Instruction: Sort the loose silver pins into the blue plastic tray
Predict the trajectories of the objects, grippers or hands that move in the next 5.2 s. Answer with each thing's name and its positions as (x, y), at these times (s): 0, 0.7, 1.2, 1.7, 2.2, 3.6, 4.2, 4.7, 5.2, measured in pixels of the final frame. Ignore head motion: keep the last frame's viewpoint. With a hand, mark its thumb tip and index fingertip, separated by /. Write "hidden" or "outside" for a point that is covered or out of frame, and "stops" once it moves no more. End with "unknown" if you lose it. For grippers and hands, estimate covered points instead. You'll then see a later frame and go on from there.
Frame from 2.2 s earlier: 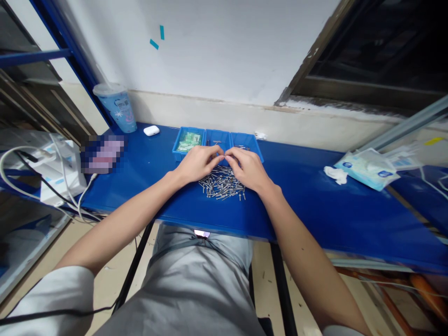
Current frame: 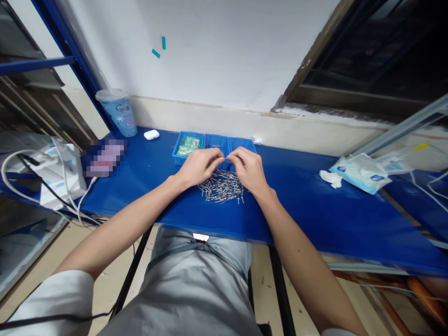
silver pin: (225, 158) (224, 157) (224, 159) (224, 157) (257, 142) hidden hidden hidden hidden
left hand: (223, 159)/(222, 163) (221, 158)/(220, 162) (220, 159)/(219, 164) (220, 157)/(218, 162) (219, 160)/(219, 164) (216, 174)/(216, 174) (221, 164)/(219, 164) (222, 162)/(220, 161) (225, 164)/(221, 168)
right hand: (229, 155)/(229, 164) (230, 155)/(227, 162) (228, 156)/(227, 163) (229, 156)/(227, 162) (263, 144)/(254, 147) (228, 157)/(223, 160) (226, 159)/(224, 162) (227, 159)/(222, 163) (228, 157)/(228, 163)

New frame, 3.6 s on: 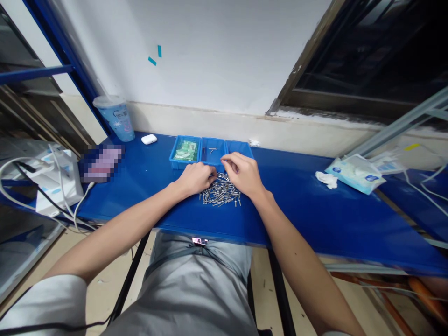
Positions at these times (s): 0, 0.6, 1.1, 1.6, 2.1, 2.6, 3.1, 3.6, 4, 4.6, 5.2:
left hand: (213, 177)/(213, 177) (218, 168)/(216, 168) (218, 165)/(217, 164) (221, 168)/(218, 171) (219, 162)/(218, 162) (218, 161)/(220, 161) (217, 160)/(220, 161) (218, 159)/(220, 158) (217, 158)/(218, 161) (218, 160)/(217, 163) (218, 160)/(218, 165)

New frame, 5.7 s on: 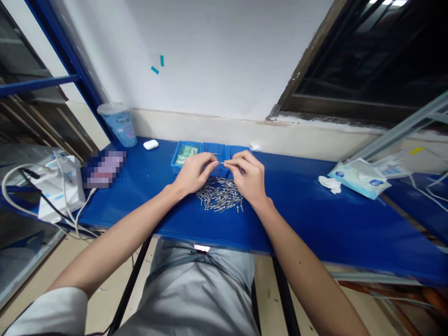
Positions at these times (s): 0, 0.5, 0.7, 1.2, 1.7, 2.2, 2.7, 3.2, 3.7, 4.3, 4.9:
silver pin: (221, 162) (244, 152) (259, 141) hidden hidden hidden hidden hidden hidden hidden hidden
silver pin: hidden hidden hidden hidden hidden (223, 177) (221, 166) stops
left hand: (217, 162)/(217, 167) (216, 162)/(216, 167) (219, 177)/(220, 178) (216, 182)/(217, 180) (213, 182)/(215, 182) (218, 177)/(217, 177) (218, 167)/(217, 165) (219, 169)/(220, 170) (221, 170)/(221, 170) (220, 168)/(222, 169) (219, 168)/(218, 170)
right hand: (228, 163)/(224, 165) (252, 153)/(244, 154) (265, 148)/(258, 150) (231, 160)/(232, 171) (225, 167)/(225, 174) (225, 167)/(224, 173) (226, 166)/(221, 168) (228, 165)/(222, 168) (224, 167)/(224, 174) (222, 170)/(218, 169) (224, 168)/(219, 171)

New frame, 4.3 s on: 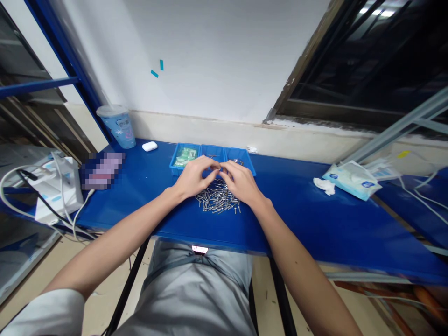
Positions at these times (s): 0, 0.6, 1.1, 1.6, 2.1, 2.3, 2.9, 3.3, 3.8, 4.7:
silver pin: (220, 168) (218, 168) (234, 157) (250, 149) hidden hidden hidden hidden hidden hidden
silver pin: hidden hidden hidden hidden hidden (217, 173) (217, 170) (219, 167) (218, 170) (269, 148)
left hand: (218, 170)/(220, 171) (217, 170)/(216, 172) (214, 163)/(214, 168) (220, 190)/(218, 190) (214, 186)/(215, 188) (217, 178)/(216, 180) (217, 170)/(216, 171) (218, 169)/(218, 170) (221, 176)/(215, 184) (217, 183)/(217, 185)
right hand: (220, 172)/(216, 171) (221, 170)/(217, 172) (242, 158)/(234, 158) (253, 151)/(250, 152) (232, 162)/(230, 171) (219, 173)/(219, 176) (220, 174)/(217, 177) (221, 171)/(218, 173) (220, 170)/(227, 182) (274, 156)/(267, 152)

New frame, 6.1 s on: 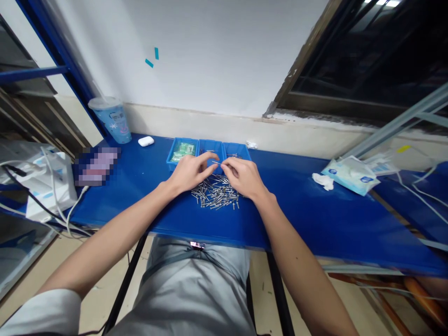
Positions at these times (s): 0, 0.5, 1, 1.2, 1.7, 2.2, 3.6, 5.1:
silver pin: (219, 164) (215, 164) (217, 164) (216, 164) (221, 162) (260, 141) hidden hidden
left hand: (216, 165)/(218, 161) (214, 168)/(214, 167) (214, 167)/(214, 168) (215, 167)/(215, 170) (216, 163)/(215, 168) (217, 179)/(216, 182) (217, 186)/(214, 185) (215, 161)/(216, 164)
right hand: (222, 165)/(220, 170) (217, 170)/(214, 167) (220, 167)/(219, 168) (220, 167)/(217, 168) (226, 159)/(223, 163) (270, 147)/(265, 142) (229, 165)/(222, 165) (220, 168)/(217, 169)

